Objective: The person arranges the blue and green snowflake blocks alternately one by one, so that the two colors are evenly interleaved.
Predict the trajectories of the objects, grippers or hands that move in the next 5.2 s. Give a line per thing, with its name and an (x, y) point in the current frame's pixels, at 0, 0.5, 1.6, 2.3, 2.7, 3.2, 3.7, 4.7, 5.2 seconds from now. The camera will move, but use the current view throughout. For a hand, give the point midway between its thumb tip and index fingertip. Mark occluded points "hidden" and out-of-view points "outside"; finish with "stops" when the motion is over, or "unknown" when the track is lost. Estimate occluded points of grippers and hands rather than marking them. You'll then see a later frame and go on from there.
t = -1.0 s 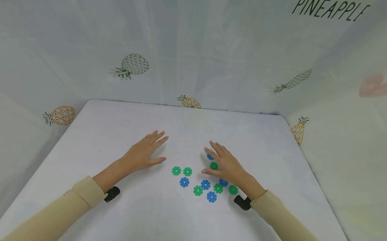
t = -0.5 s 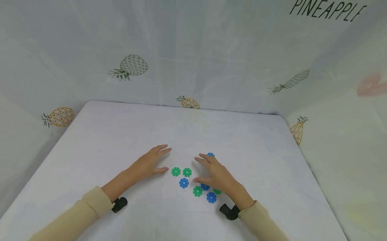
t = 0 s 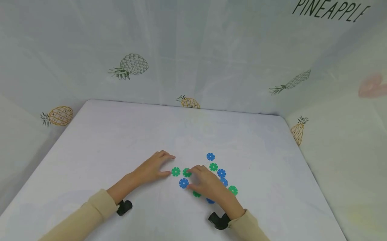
green snowflake block: (176, 172) (176, 172) (176, 171) (173, 165) (161, 150) (150, 136) (147, 133) stops
left hand: (172, 167) (176, 173) (176, 174) (173, 167) (161, 151) (149, 138) (145, 135) stops

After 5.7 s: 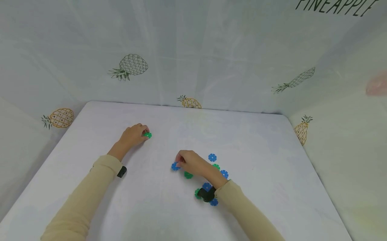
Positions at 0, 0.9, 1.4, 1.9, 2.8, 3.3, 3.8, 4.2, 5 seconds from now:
blue snowflake block: (176, 166) (158, 138) stops
right hand: (176, 166) (160, 138) (159, 137) stops

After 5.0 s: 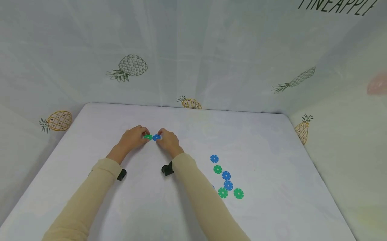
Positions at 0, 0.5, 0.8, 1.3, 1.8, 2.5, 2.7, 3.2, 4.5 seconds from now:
right hand: (157, 138) (158, 134) (166, 136) (183, 154) (192, 168) (192, 178) stops

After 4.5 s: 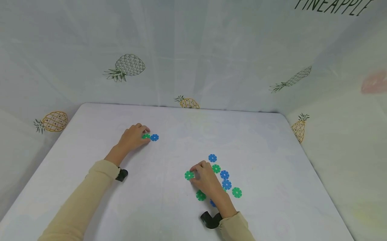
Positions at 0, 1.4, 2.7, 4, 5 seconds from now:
green snowflake block: (189, 175) (190, 175) (190, 175) (187, 176) (182, 167)
right hand: (190, 178) (191, 178) (191, 178) (191, 179) (186, 168)

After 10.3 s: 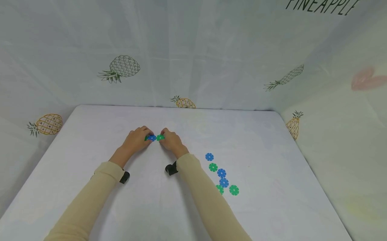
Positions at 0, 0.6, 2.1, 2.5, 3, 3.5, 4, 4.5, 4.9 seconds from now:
left hand: (151, 139) (151, 139) (150, 138) (150, 138) (150, 138) (153, 138) (157, 138) stops
right hand: (160, 138) (167, 143) (211, 158) stops

